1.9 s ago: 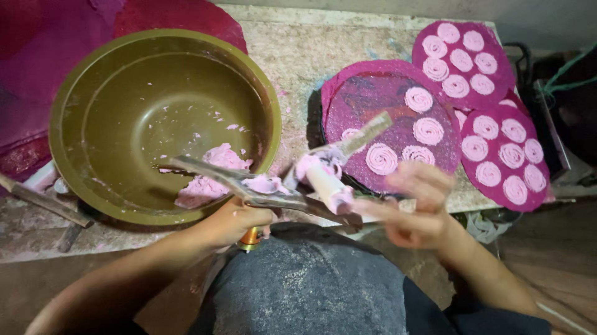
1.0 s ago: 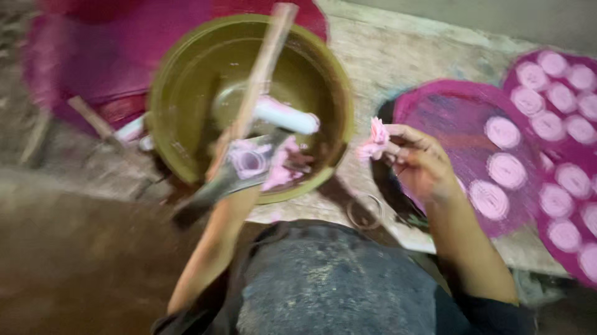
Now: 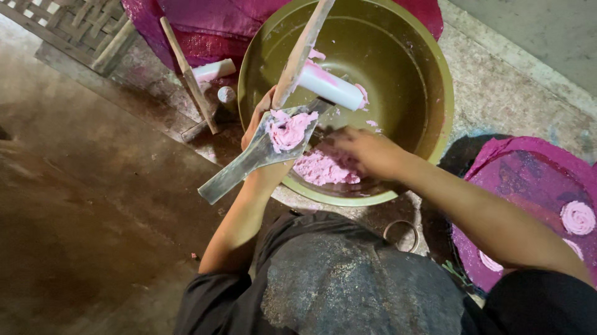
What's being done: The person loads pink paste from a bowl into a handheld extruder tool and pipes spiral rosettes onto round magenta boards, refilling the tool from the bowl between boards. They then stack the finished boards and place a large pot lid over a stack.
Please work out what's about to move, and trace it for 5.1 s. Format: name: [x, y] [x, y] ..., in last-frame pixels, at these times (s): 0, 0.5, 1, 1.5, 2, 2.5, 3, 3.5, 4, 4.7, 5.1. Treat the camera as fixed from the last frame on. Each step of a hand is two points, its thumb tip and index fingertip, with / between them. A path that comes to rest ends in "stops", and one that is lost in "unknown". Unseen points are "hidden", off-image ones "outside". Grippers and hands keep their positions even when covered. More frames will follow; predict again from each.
wooden lever extruder press: [286, 126] [285, 118] [287, 116] [288, 113] [289, 106] [334, 114] [313, 70] [308, 59] [315, 105] [432, 170] [486, 239]
paste-covered knife: [325, 136] [326, 135] [343, 140] [368, 140] [347, 176] [353, 126] [349, 104] [339, 107] [334, 116] [326, 140] [323, 149]
left hand: [309, 122]/[281, 88] [310, 118]/[279, 81] [309, 115]/[279, 80] [310, 116]/[280, 77] [306, 108]/[286, 77] [335, 129]/[336, 88] [313, 89]/[306, 57] [311, 62]/[299, 34] [309, 107]/[312, 80] [386, 194]/[402, 162] [457, 249]/[476, 222]
right hand: [360, 163]/[335, 145] [344, 153]/[335, 142] [366, 139]/[358, 127] [388, 155]/[377, 139] [382, 199]/[359, 177] [384, 152]/[376, 133] [363, 150]/[364, 107] [363, 138]/[358, 125] [358, 139]/[344, 110] [575, 170]/[588, 93] [533, 289]/[580, 284]

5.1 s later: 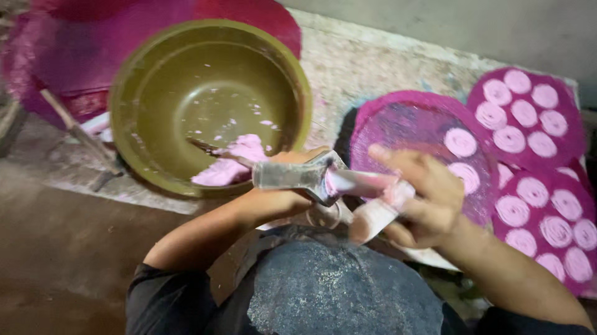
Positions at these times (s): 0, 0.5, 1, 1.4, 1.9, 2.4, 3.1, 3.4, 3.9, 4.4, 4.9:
wooden lever extruder press: [336, 182] [426, 175] [431, 171] [419, 162] [438, 153] [443, 147] [441, 146] [420, 148] [465, 130] [408, 261] [389, 211]
left hand: [328, 201]/[336, 173] [413, 201]/[419, 178] [374, 105]/[394, 109] [363, 97]/[375, 103] [376, 80]/[395, 87] [381, 70]/[405, 76] [398, 71]/[408, 80] [383, 76]/[389, 91] [434, 140]/[431, 103] [401, 271]/[422, 256] [356, 224]/[373, 228]
right hand: [377, 208]/[388, 187] [482, 217]/[430, 205] [475, 199]/[444, 221] [455, 187]/[444, 216] [481, 181]/[471, 209] [487, 176]/[469, 200] [477, 172]/[470, 206] [437, 173]/[436, 186] [484, 178]/[480, 179] [466, 275]/[473, 263] [506, 202]/[507, 202]

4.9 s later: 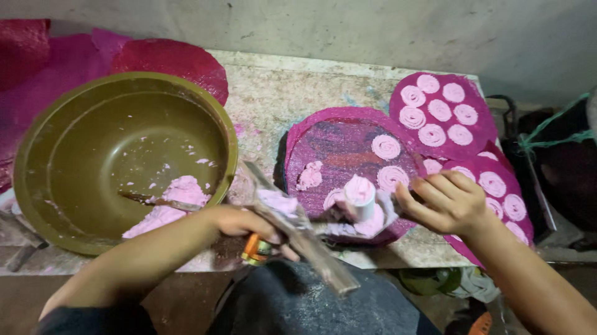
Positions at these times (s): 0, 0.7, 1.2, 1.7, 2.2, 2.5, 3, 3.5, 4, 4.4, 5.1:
wooden lever extruder press: [308, 219] [321, 204] [254, 127] [247, 136] [245, 131] [240, 137] [66, 231] [124, 233] [102, 208] [69, 219] [112, 188]
left hand: [275, 239]/[297, 239] [306, 234]/[311, 230] [259, 149]/[297, 123] [256, 157]/[289, 135] [257, 156]/[288, 131] [252, 159]/[282, 130] [113, 248]/[112, 215] [108, 231]/[60, 218] [101, 203]/[48, 186] [85, 205]/[40, 187] [97, 178]/[62, 154]
right hand: [401, 186]/[399, 186] [406, 221]/[375, 232] [348, 207]/[342, 190] [332, 224]/[318, 215] [328, 227]/[305, 214] [325, 231]/[305, 217] [290, 193]/[288, 177] [239, 136]/[242, 129] [255, 142]/[258, 136] [268, 137]/[270, 131] [295, 220]/[284, 211]

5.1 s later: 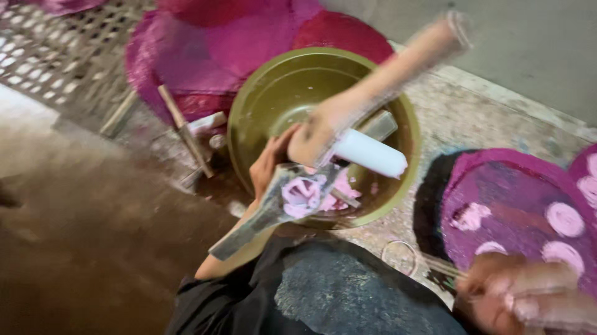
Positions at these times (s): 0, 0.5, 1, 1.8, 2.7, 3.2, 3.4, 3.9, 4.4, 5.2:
wooden lever extruder press: [312, 172] [303, 171] [302, 170] [304, 177] [276, 167] [288, 174] [296, 178] [304, 179] [301, 178] [297, 177]
thin bamboo skewer: [442, 266] [322, 229] [322, 221] [333, 234] [477, 176] [429, 230] [333, 234] [332, 233] [328, 230] [341, 238]
left hand: [304, 157]/[287, 125] [302, 163]/[283, 126] [299, 157]/[285, 125] [302, 163]/[286, 130] [289, 158]/[257, 126] [291, 162]/[266, 131] [297, 164]/[280, 137] [306, 169]/[287, 136] [301, 165]/[285, 137] [298, 166]/[280, 137]
right hand: [526, 305]/[511, 287] [336, 249]/[319, 233] [344, 235]/[323, 228] [344, 236]/[326, 230] [503, 221]/[505, 209] [499, 279]/[502, 259] [398, 311]/[386, 288] [340, 242]/[328, 230] [336, 239]/[325, 230] [345, 248]/[342, 240]

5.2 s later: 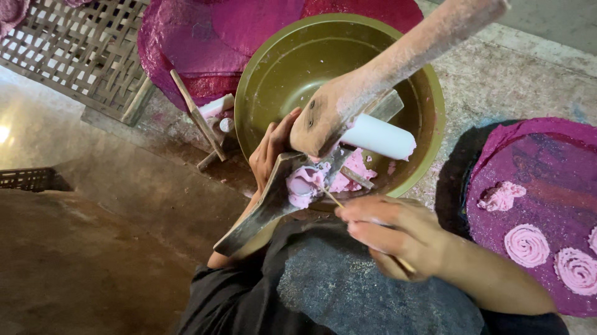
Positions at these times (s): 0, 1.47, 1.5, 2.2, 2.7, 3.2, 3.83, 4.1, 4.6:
wooden lever extruder press: [312, 158] [317, 158] [317, 158] [317, 156] [317, 157] [241, 92] [263, 94] [230, 113] [201, 162]
thin bamboo skewer: [359, 221] [347, 208] [347, 208] [353, 213] [341, 212] [453, 155] [530, 101] [494, 112] [458, 123]
misshapen pink paste rosette: [501, 196] [501, 196] [501, 196] [501, 196] [501, 196] [501, 196] [501, 196] [501, 196] [548, 200]
left hand: [313, 147]/[293, 116] [316, 143]/[295, 109] [316, 143]/[295, 109] [322, 147]/[297, 113] [317, 147]/[296, 114] [253, 125]/[280, 88] [267, 127]/[307, 88] [240, 160]/[259, 142] [249, 174]/[240, 172]
right hand: [363, 232]/[359, 225] [351, 213]/[341, 207] [351, 213]/[341, 207] [356, 217]/[348, 212] [344, 219]/[336, 209] [497, 170]/[501, 149] [557, 122]/[562, 122] [496, 137]/[515, 107] [494, 221]/[520, 197]

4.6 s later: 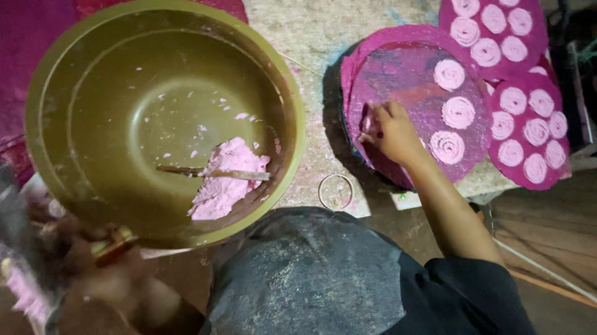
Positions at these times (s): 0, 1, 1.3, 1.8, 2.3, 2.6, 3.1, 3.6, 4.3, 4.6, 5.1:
wooden lever extruder press: [37, 261] [103, 184] [94, 177] [131, 166] [125, 152] [184, 125] [171, 116] [172, 116] [158, 117] [104, 101] [123, 76]
paste-covered knife: [215, 173] [214, 155] [230, 123] [240, 152] [246, 141] [218, 122] [194, 135] [188, 143] [182, 132] [169, 105] [188, 95]
left hand: [118, 232]/[106, 235] [130, 168]/[67, 156] [115, 163]/[47, 155] [144, 159]/[103, 147] [143, 149]/[99, 135] [192, 143]/[164, 106] [181, 137]/[148, 99] [176, 138]/[138, 99] [158, 130]/[149, 112] [109, 88]/[71, 81] [138, 92]/[80, 52]
right hand: [367, 135]/[374, 106] [251, 158]/[237, 138] [271, 119]/[265, 111] [271, 150]/[264, 146] [291, 137]/[271, 134] [252, 123]/[251, 116] [241, 136]/[230, 125] [221, 144]/[208, 132] [229, 126]/[206, 115] [211, 126]/[169, 100] [224, 110]/[210, 93]

